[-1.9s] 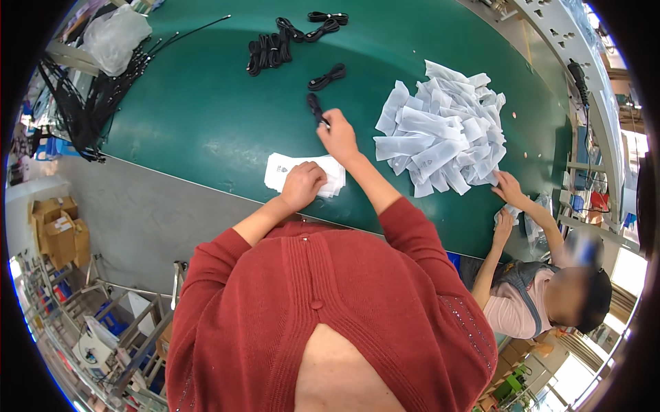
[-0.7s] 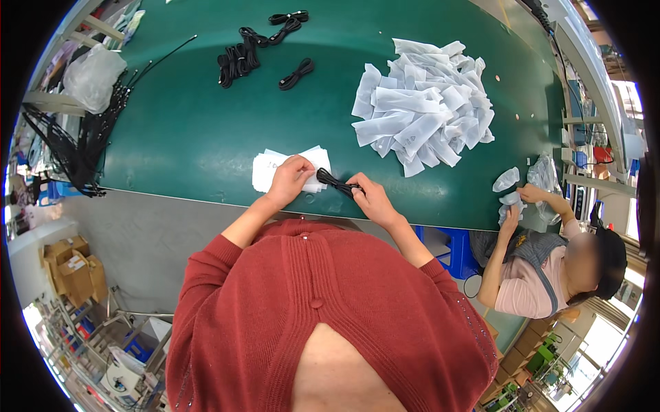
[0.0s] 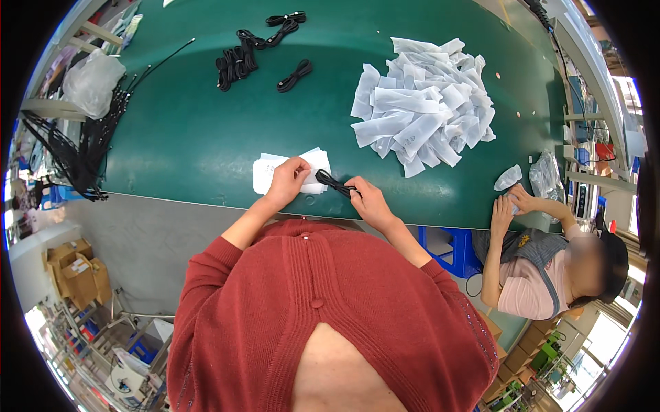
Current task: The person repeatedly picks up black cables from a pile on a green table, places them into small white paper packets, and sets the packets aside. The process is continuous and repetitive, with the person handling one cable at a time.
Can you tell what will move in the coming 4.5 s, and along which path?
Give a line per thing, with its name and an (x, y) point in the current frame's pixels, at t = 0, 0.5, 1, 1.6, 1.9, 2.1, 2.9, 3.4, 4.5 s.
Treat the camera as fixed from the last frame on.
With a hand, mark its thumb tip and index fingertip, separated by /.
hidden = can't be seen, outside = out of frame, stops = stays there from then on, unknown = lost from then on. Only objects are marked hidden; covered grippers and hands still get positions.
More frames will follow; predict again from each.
coiled black cable: (336, 183) (332, 185) (328, 184) (315, 172) hidden hidden hidden hidden hidden
coiled black cable: (295, 75) (295, 75) (295, 75) (295, 75) (295, 75) (295, 75) (330, 128) (339, 182) (332, 151)
small white packet: (289, 168) (300, 140) (287, 150) (311, 170) (329, 151) (407, 120) stops
small white packet: hidden hidden hidden hidden hidden hidden (286, 174) (288, 173) (312, 169)
left hand: (308, 171)/(306, 169) (310, 171)/(310, 167) (304, 169)/(303, 166) (308, 164)/(307, 164) (317, 142)/(320, 141) (311, 169)/(311, 159) (311, 174)/(308, 172) (308, 171)/(306, 168) (321, 155)/(319, 156)
right hand: (353, 190)/(350, 185) (347, 186)/(336, 189) (345, 184)/(335, 187) (325, 178)/(324, 161) (340, 146)/(343, 142) (417, 110)/(423, 101) (335, 138)/(339, 128) (351, 194)/(349, 180) (330, 171)/(339, 148)

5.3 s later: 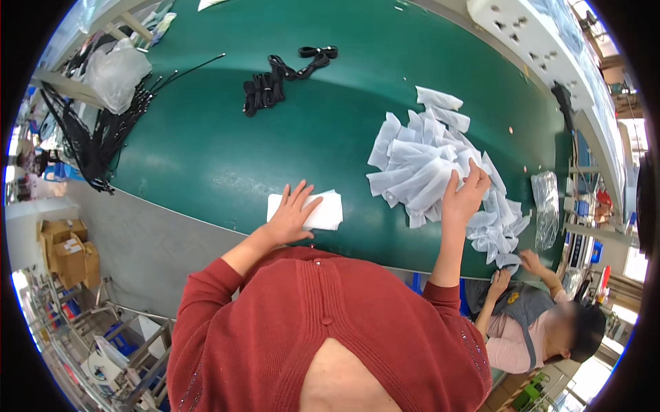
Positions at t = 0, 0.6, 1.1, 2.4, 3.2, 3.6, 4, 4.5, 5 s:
coiled black cable: hidden hidden hidden (356, 207) (344, 217) (341, 227) (344, 213) hidden hidden
small white packet: hidden hidden hidden (296, 206) (294, 205) (308, 201) (329, 215) (368, 220) hidden
left hand: (311, 227)/(320, 198) (312, 228)/(317, 201) (312, 229)/(318, 202) (327, 209)/(324, 206) (320, 207)/(318, 205) (325, 222)/(327, 220) (330, 208)/(330, 209) (334, 207)/(333, 203) (326, 215)/(327, 206)
right hand: (454, 171)/(463, 162) (301, 56)/(321, 41) (241, 114)/(250, 84) (355, 212)/(361, 203) (344, 227)/(345, 211) (344, 216)/(339, 221) (342, 221)/(350, 209) (389, 207)/(390, 207) (334, 176)/(344, 166)

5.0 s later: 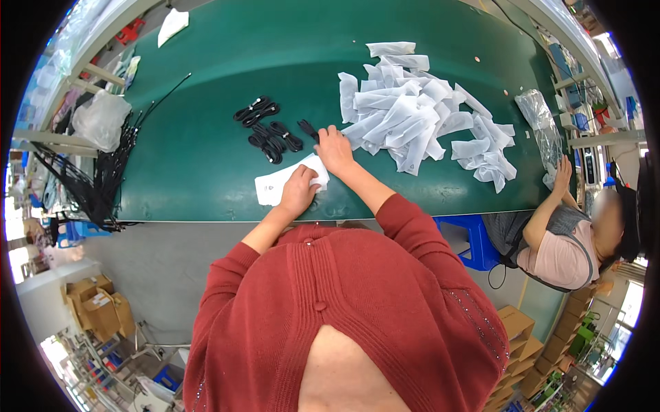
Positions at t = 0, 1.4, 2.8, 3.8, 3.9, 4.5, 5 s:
coiled black cable: (310, 131) (328, 187) hidden hidden hidden hidden hidden
coiled black cable: (287, 137) (287, 137) (287, 137) (339, 178) (338, 181) (332, 189) (333, 190)
left hand: (317, 187)/(315, 176) (306, 180)/(304, 179) (314, 184)/(310, 174) (310, 176)/(308, 173) stops
right hand: (314, 147)/(321, 135) (332, 191)/(333, 182) (366, 114)/(372, 99) (351, 184)/(351, 182) (348, 186)/(348, 184) (339, 188)/(340, 184) (343, 184)/(341, 188)

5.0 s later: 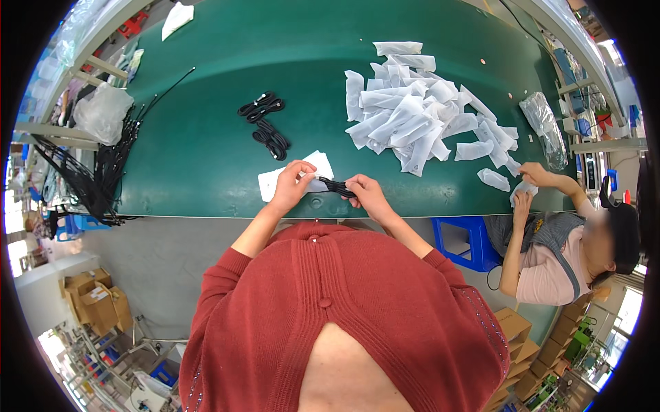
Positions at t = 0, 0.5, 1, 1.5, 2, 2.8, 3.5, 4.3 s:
coiled black cable: (274, 134) (274, 134) (274, 134) (274, 134) (274, 134) (345, 177) (344, 177) (336, 182)
small white packet: (287, 181) (287, 185) (289, 184) (322, 175) hidden hidden hidden hidden
left hand: (313, 176)/(311, 176) (310, 183)/(307, 182) (312, 182)/(310, 181) (323, 162)/(323, 163) (322, 181)/(319, 173) (313, 176)/(310, 174) (311, 178)/(308, 176) (323, 177)/(321, 175)
right hand: (348, 182)/(346, 186) (347, 186)/(348, 189) (347, 188)/(349, 184) (337, 173)/(339, 167) (302, 128)/(306, 116) (359, 184)/(361, 179) (356, 186)/(359, 178) (338, 188)/(337, 176)

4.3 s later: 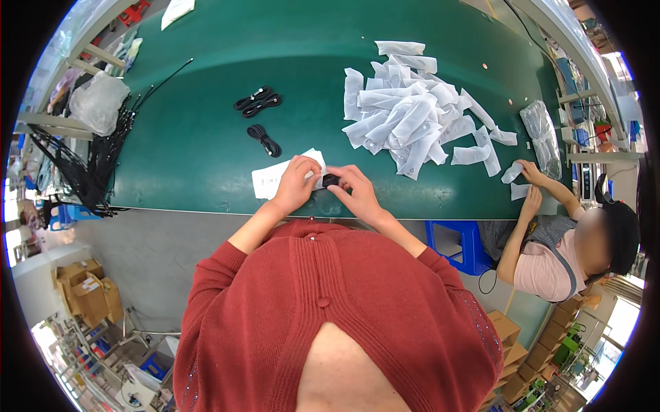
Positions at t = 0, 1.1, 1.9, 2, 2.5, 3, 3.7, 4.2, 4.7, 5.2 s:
coiled black cable: (264, 141) (272, 132) (345, 173) (344, 172) (342, 171) (327, 175) (322, 177) hidden hidden hidden
coiled black cable: (262, 105) (262, 105) (262, 105) (262, 105) (262, 105) (262, 105) (262, 105) (262, 105) (262, 105) (282, 117)
small white packet: (294, 181) (407, 155) (407, 155) (407, 155) (407, 155) (407, 155) (407, 155) hidden hidden hidden
small white packet: hidden (283, 180) (289, 177) (289, 176) (280, 178) (279, 179) (293, 161) (343, 146) (434, 129) (434, 129)
left hand: (317, 176)/(316, 173) (316, 175)/(313, 168) (316, 177)/(315, 172) (312, 174)/(310, 169) (301, 172)/(300, 165) (302, 170)/(299, 169) (309, 172)/(307, 170) (339, 142)/(339, 144) (307, 177)/(306, 167) (308, 180)/(307, 174)
right hand: (332, 188)/(332, 175) (281, 142)/(286, 132) (360, 184)/(353, 175) (360, 182)/(353, 174) (353, 175)/(348, 170) (340, 175)/(334, 172) (324, 185)/(323, 169) (347, 146)/(350, 137) (354, 104)/(352, 94) (295, 124)/(294, 113)

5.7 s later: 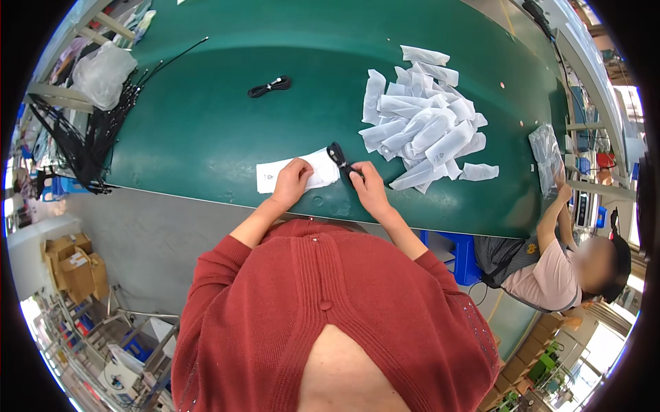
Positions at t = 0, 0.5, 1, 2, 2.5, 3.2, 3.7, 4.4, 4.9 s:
coiled black cable: (343, 164) (339, 175) (334, 183) (328, 173) (325, 165) hidden hidden hidden hidden
coiled black cable: (269, 87) (269, 87) (269, 87) (269, 87) (269, 87) (269, 87) (325, 114) (340, 184) hidden
small white packet: (289, 173) (288, 173) (288, 175) (298, 175) (316, 167) (409, 131) stops
small white packet: hidden hidden hidden hidden hidden (291, 174) (291, 174) (292, 172) (326, 170)
left hand: (309, 171)/(307, 169) (310, 173)/(308, 171) (306, 173)/(305, 171) (306, 160)/(305, 159) (315, 158)/(315, 161) (323, 177)/(322, 169) (317, 172)/(316, 170) (315, 172)/(313, 170) (326, 166)/(323, 165)
right hand: (352, 174)/(353, 169) (350, 183)/(350, 176) (345, 186)/(347, 183) (339, 175)/(342, 163) (329, 174)/(335, 165) (295, 98)/(288, 77) (332, 125)/(335, 119) (347, 190)/(348, 180) (338, 182)/(340, 168)

